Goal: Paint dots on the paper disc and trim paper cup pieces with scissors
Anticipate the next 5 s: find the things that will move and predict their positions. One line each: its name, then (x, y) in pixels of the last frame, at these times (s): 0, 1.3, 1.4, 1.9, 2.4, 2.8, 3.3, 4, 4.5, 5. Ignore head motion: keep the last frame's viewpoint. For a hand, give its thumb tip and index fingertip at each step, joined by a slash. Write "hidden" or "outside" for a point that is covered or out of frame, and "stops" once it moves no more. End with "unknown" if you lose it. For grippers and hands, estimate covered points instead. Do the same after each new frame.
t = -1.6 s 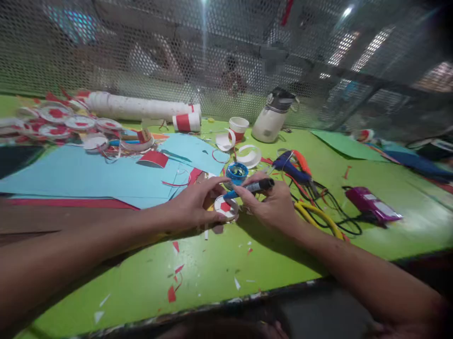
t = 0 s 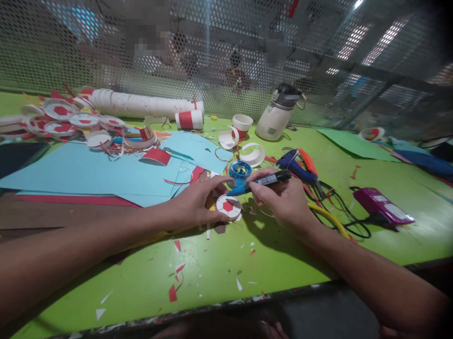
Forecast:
black marker with blue painted tip: (260, 183) (252, 187) (251, 187) (250, 185) (254, 184) (253, 185) (251, 187) (257, 182) stops
right hand: (250, 185)/(248, 186) (240, 191)/(241, 191) (240, 191)/(240, 190) (238, 187)/(243, 198) (244, 184)/(247, 189) (242, 187)/(243, 191) (237, 189)/(241, 196) (244, 181)/(250, 194) (241, 185)/(243, 193) (240, 181)/(249, 197)

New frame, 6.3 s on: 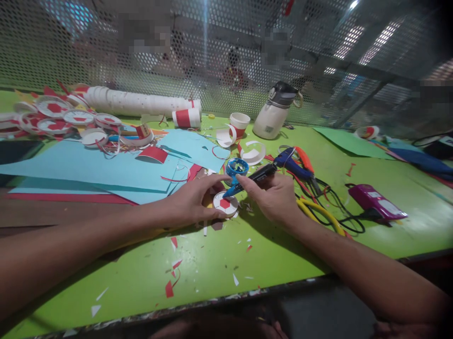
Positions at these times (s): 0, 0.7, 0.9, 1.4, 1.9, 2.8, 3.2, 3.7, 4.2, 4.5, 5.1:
black marker with blue painted tip: (251, 181) (251, 183) (253, 181) (255, 180) (251, 182) (250, 185) (256, 179) (250, 184) (249, 184) (249, 186) (266, 174)
right hand: (239, 178)/(252, 196) (239, 182)/(247, 193) (242, 177)/(251, 191) (245, 175)/(255, 194) (239, 180)/(248, 194) (237, 186)/(245, 194) (245, 177)/(253, 186) (239, 182)/(247, 193) (238, 184)/(247, 193) (237, 187)/(244, 191) (254, 170)/(260, 181)

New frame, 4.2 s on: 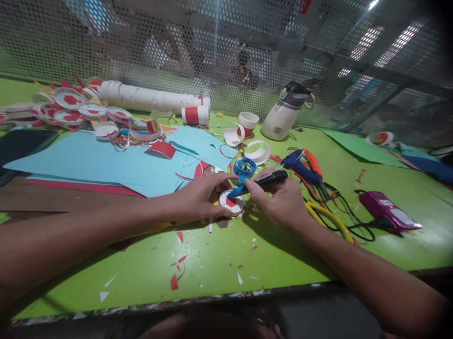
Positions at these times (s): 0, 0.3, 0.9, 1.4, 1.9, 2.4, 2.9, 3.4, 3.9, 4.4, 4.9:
black marker with blue painted tip: (258, 184) (257, 186) (276, 174) (276, 173) (267, 177) (266, 177) (275, 157) (254, 155) (256, 158) (278, 145) (266, 172)
left hand: (236, 215)/(241, 181) (235, 214)/(242, 181) (235, 214)/(241, 182) (235, 220)/(238, 180) (237, 215)/(238, 174) (234, 216)/(238, 175) (235, 214)/(239, 178) (235, 214)/(238, 174) (233, 214)/(238, 175) (234, 214)/(231, 191) (234, 215)/(230, 189)
right hand: (246, 183)/(254, 192) (245, 185)/(251, 190) (264, 169)/(269, 181) (264, 167)/(262, 173) (254, 179)/(254, 179) (254, 175)/(257, 178) (268, 153)/(270, 156) (246, 152)/(258, 163) (248, 150)/(259, 167) (279, 130)/(280, 151) (267, 160)/(257, 171)

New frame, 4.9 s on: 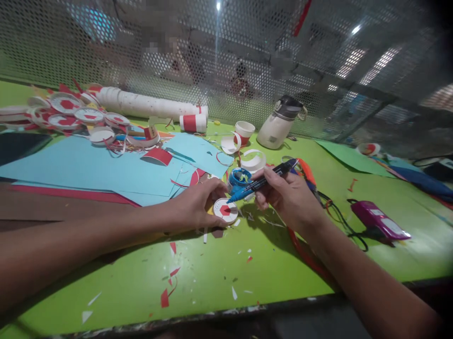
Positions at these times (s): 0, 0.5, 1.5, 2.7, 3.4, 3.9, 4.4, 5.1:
black marker with blue painted tip: (262, 182) (257, 189) (254, 191) (292, 165) (252, 176) (252, 178) (244, 189) (253, 184)
small jar of blue paint: (240, 180) (240, 180) (240, 180) (240, 180) (227, 185) (222, 187) stops
left hand: (229, 225)/(226, 197) (229, 224)/(231, 190) (228, 224)/(233, 190) (231, 225)/(232, 192) (229, 204)/(229, 174) (222, 200)/(227, 175) (219, 200)/(225, 178) (219, 203)/(226, 179)
right hand: (263, 170)/(253, 181) (248, 185)/(251, 189) (244, 190)/(247, 191) (281, 159)/(283, 164) (239, 179)/(241, 183) (246, 182)/(245, 179) (229, 196)/(234, 190) (241, 183)/(248, 193)

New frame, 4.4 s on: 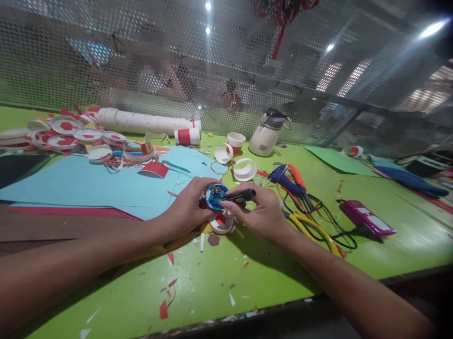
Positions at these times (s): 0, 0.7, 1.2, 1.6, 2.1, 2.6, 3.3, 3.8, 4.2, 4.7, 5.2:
black marker with blue painted tip: (236, 197) (244, 191) (248, 190) (272, 174) (242, 182) (243, 178) (286, 169) (270, 192) (257, 201) (250, 204) (248, 205)
small jar of blue paint: (214, 197) (217, 199) (217, 198) (214, 193) (220, 192) (228, 187) (232, 187) stops
left hand: (215, 209)/(219, 187) (215, 212)/(220, 188) (219, 210)/(220, 187) (220, 206)/(218, 184) (222, 208)/(218, 187) (218, 204)/(214, 181) (217, 230)/(226, 206) (223, 237)/(230, 203) (229, 231)/(232, 198) (226, 233)/(230, 194) (225, 234)/(229, 194)
right hand: (223, 204)/(227, 198) (233, 191)/(240, 200) (238, 187)/(246, 198) (266, 167)/(265, 171) (224, 203)/(229, 179) (228, 195)/(232, 175) (274, 170)/(272, 161) (258, 189)/(259, 192) (244, 200)/(245, 202) (236, 205)/(237, 206) (235, 206)/(236, 206)

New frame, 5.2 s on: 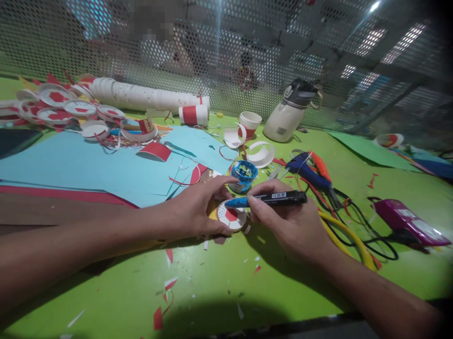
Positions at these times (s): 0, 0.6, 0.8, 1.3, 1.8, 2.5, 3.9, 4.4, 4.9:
right hand: (248, 200)/(249, 200) (246, 201)/(248, 202) (247, 199)/(249, 201) (245, 208)/(244, 208) (249, 206)/(249, 206) (249, 203)/(251, 202) (247, 200)/(251, 205) (254, 195)/(259, 198) (252, 196)/(255, 197)

